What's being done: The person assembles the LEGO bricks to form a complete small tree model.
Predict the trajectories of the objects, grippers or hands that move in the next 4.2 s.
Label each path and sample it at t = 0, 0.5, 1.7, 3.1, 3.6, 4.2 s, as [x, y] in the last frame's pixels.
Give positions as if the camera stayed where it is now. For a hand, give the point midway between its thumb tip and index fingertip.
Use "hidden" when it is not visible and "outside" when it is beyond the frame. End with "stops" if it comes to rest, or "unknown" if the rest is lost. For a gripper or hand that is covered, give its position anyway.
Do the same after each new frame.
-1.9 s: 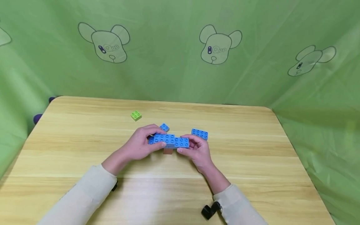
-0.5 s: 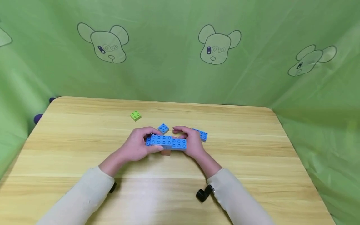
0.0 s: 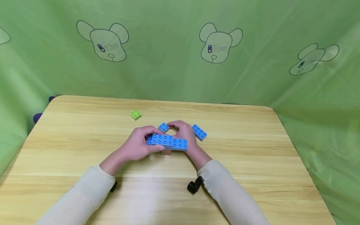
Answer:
small square blue brick: [163, 128] [166, 126] [178, 133] [176, 141] stops
right hand: [175, 130] [176, 126] [191, 133] [185, 140] [187, 140] [208, 134]

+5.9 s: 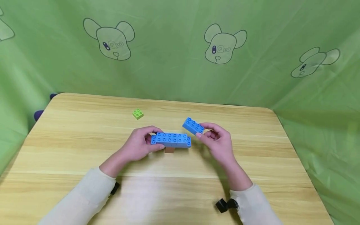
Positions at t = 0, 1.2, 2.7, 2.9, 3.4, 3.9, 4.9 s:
long blue brick: [193, 127] [174, 135] stops
left hand: [172, 141] [176, 135] [177, 135] [177, 135] [150, 113] [147, 111] [152, 115]
right hand: [207, 130] [188, 135] [186, 137] [188, 139] stops

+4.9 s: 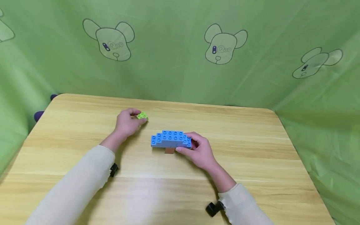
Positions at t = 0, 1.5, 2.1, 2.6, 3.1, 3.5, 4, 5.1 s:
blue LEGO tree with brown trunk: [170, 144] [170, 145] [170, 145] [170, 145] [169, 143] [170, 138] [170, 133] [168, 134]
long blue brick: [172, 136] [174, 139] [174, 139] [173, 139] [172, 137] [173, 129] [171, 122] [168, 124]
small lime green brick: [142, 117] [172, 132] [173, 133] [172, 133] [172, 132] [174, 124] [170, 116] [168, 120]
left hand: [152, 116] [183, 133] [184, 133] [181, 132] [166, 139] [165, 136] [165, 132] [163, 132]
right hand: [187, 142] [187, 141] [187, 141] [187, 141] [190, 140] [194, 136] [193, 133] [191, 134]

